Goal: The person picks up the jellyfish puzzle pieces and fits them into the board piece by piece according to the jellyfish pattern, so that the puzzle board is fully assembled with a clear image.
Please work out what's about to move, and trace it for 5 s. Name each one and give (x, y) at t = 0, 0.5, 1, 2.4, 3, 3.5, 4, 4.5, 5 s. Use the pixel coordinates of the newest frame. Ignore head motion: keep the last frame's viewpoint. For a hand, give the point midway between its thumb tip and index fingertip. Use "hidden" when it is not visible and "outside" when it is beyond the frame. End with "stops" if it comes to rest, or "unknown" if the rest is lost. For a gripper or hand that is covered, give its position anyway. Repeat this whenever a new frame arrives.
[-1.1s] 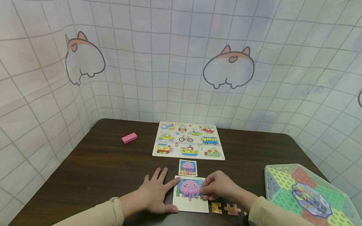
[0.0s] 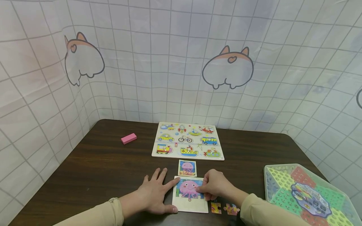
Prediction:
right hand: (199, 188) (199, 188) (201, 190) (183, 195) (186, 194) (196, 196) (196, 196) (203, 187) (215, 194)

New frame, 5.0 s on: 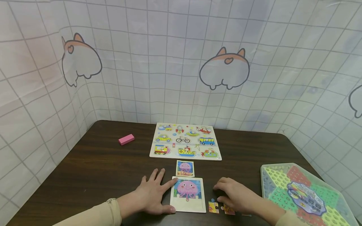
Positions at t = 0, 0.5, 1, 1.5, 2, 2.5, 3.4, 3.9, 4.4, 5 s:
yellow corner jigsaw piece with blue tab: (213, 207) (213, 206) (212, 205) (209, 204) (198, 199) (182, 200) (178, 202) stops
right hand: (213, 193) (209, 202) (208, 202) (207, 199) (197, 193) (183, 195) (179, 197) (179, 197) (180, 199) (181, 207)

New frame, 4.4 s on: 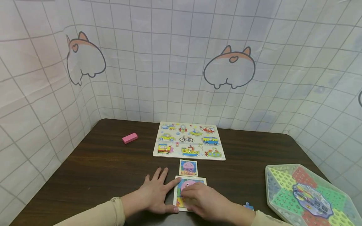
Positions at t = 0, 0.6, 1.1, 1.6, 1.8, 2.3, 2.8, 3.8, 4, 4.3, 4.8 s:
pink and yellow edge jigsaw piece: (233, 212) (233, 212) (233, 212) (233, 212) (233, 212) (233, 212) (233, 212) (231, 209) (230, 208) (228, 208) (216, 196)
right hand: (184, 199) (184, 207) (183, 207) (184, 194) (184, 192) (189, 185) (222, 185) (229, 205) (228, 204) (226, 202) (216, 193)

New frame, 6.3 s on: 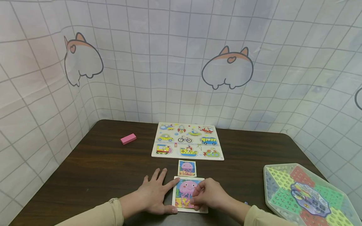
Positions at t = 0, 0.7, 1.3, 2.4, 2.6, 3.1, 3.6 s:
right hand: (191, 198) (192, 198) (192, 198) (192, 207) (191, 202) (190, 199) (207, 183)

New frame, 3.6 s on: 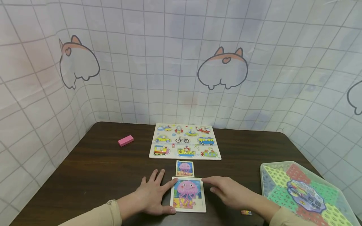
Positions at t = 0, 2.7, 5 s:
blue and yellow corner jigsaw piece: (246, 212) (208, 193) (198, 203)
right hand: (204, 183) (207, 189) (198, 196)

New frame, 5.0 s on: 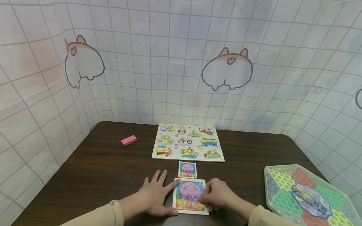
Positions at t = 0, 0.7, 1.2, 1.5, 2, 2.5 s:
right hand: (200, 197) (193, 199) stops

